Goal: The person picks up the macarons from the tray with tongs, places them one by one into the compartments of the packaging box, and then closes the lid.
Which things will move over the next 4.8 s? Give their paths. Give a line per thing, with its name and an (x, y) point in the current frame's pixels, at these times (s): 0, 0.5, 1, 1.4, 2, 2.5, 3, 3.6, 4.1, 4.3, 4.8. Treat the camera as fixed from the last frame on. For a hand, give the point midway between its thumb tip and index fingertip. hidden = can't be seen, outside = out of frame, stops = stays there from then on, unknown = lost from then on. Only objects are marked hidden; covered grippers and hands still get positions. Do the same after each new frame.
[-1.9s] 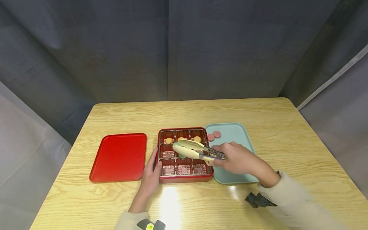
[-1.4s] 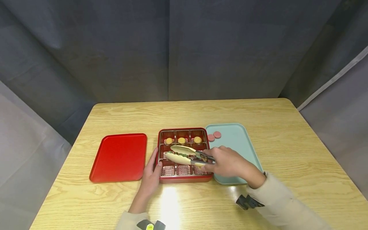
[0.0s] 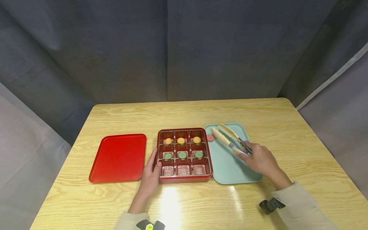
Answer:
cream-tipped metal tongs: (235, 142) (236, 146) (236, 146) (234, 145) (233, 159) (232, 176) (232, 177) (236, 154) (232, 150) stops
pink macaron: (216, 134) (216, 134) (218, 133) (215, 131) (210, 143) (205, 160) (200, 170) stops
right hand: (243, 148) (244, 154) (244, 153) (244, 150) (245, 163) (244, 180) (244, 181) (247, 159) (242, 154) stops

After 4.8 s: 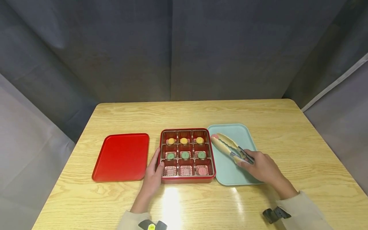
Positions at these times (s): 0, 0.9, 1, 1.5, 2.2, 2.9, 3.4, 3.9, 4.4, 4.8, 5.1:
cream-tipped metal tongs: (235, 151) (233, 157) (230, 160) (218, 174) (226, 164) (275, 146) (283, 146) (284, 145) (285, 146) (287, 152) (287, 152)
pink macaron: (215, 137) (208, 140) (205, 144) (189, 163) (183, 171) stops
right hand: (245, 155) (244, 162) (242, 164) (230, 178) (238, 168) (281, 152) (283, 156) (290, 151) (286, 149) (247, 145) (192, 163)

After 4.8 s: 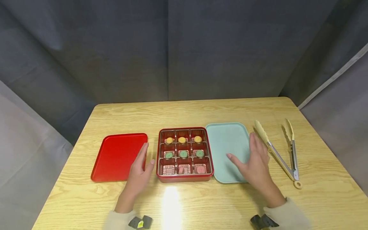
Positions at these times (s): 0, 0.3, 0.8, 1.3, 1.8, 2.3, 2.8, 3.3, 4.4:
red square box lid: (120, 157) (120, 157) (120, 157) (120, 157) (120, 157) (119, 156) (113, 153) (131, 136) (177, 128)
left hand: (157, 149) (135, 153) (103, 160) (107, 167) (111, 169) (110, 167) (101, 166) (119, 148) (162, 142)
right hand: (244, 143) (190, 161) (140, 177) (142, 168) (142, 166) (141, 165) (137, 160) (154, 144) (202, 141)

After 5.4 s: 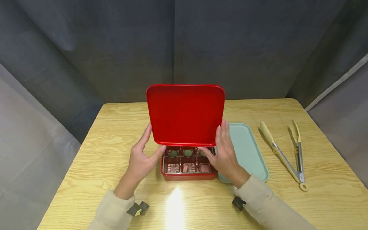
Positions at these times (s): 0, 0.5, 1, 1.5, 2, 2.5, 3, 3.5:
red square box lid: (186, 115) (186, 114) (185, 113) (184, 113) (182, 114) (180, 115) stops
left hand: (165, 134) (162, 135) (160, 134) (155, 133) (149, 132) (147, 131) (143, 132) (140, 128)
right hand: (213, 137) (214, 136) (216, 135) (218, 132) (220, 133) (221, 134) (227, 132) (230, 130)

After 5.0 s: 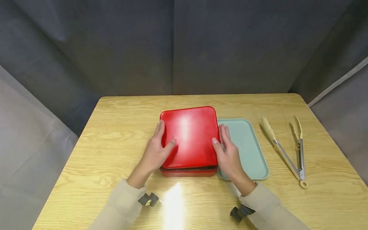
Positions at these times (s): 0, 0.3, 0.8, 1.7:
red square box lid: (189, 137) (189, 141) (188, 144) (187, 146)
left hand: (175, 129) (177, 131) (179, 134) (184, 139)
right hand: (221, 131) (219, 135) (218, 137) (207, 137)

